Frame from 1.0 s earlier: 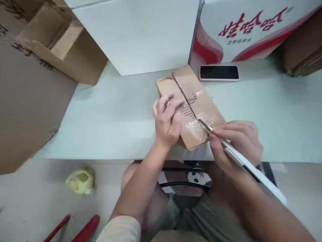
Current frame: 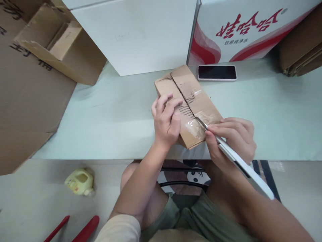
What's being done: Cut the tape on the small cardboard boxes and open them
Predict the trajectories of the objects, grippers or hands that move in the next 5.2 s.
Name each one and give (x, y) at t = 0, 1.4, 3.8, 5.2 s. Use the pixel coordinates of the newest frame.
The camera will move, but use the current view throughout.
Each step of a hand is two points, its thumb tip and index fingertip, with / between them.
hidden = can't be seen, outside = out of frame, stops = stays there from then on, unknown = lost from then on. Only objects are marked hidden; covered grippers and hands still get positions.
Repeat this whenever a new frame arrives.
small brown cardboard box: (189, 108) (188, 107) (176, 119) hidden
white utility knife: (235, 159) (270, 172) hidden (217, 114)
left hand: (177, 111)/(182, 102) (176, 111)/(180, 102) (133, 99)/(128, 96) (132, 102)/(136, 99)
right hand: (203, 131)/(206, 133) (235, 145)/(231, 150) (221, 111)/(219, 107) unknown

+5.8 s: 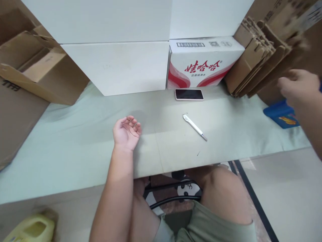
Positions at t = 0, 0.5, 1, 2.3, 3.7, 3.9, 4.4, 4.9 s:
small brown cardboard box: (43, 73) (43, 73) (43, 73) (152, 137) (163, 135) (158, 130) (166, 100) (162, 115)
left hand: (126, 119)/(129, 118) (114, 123)/(116, 123) (90, 130)/(86, 132) (107, 110)/(120, 105) (137, 118)/(142, 113) (125, 116)/(129, 110) (136, 115)/(146, 128) (152, 125)/(151, 114)
right hand: (277, 80)/(283, 75) (205, 105)/(203, 101) (86, 109)/(79, 105) (196, 152)/(197, 159) (191, 152)/(187, 133) (193, 136)/(189, 125) (186, 156)/(182, 131) (187, 138)/(183, 128)

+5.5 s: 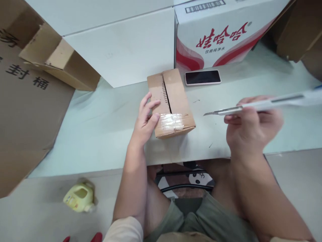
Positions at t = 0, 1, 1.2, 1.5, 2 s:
white utility knife: (267, 104) (214, 141) (221, 141) (226, 145) (223, 148)
right hand: (235, 105)/(238, 108) (197, 134)/(191, 133) (205, 132)/(197, 134) (208, 132)/(199, 137) (208, 135)/(198, 142)

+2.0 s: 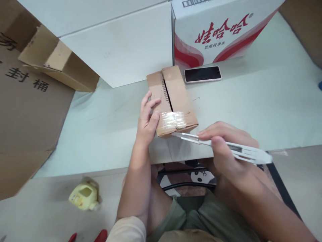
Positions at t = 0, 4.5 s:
small brown cardboard box: (171, 101) (183, 116)
left hand: (159, 112)/(160, 101) (135, 106)/(144, 104)

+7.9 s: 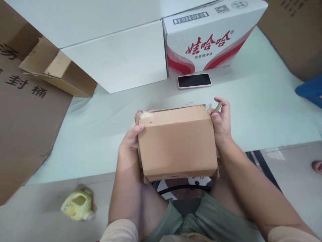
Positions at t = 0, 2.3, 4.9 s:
small brown cardboard box: (177, 143) (182, 150) (247, 20)
left hand: (144, 125)/(148, 116) (143, 126)/(146, 117) (129, 111)/(131, 114)
right hand: (212, 114)/(213, 101) (209, 125)/(189, 129) (239, 61)/(247, 49)

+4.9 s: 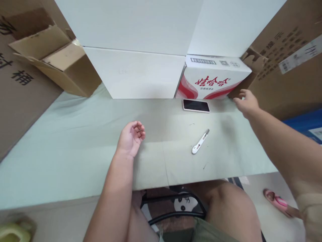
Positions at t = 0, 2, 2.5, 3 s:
small brown cardboard box: (58, 64) (149, 133) (152, 134) (166, 135)
right hand: (232, 99)/(238, 93) (189, 147)/(189, 151) (189, 151)/(190, 155) (200, 148)/(207, 143)

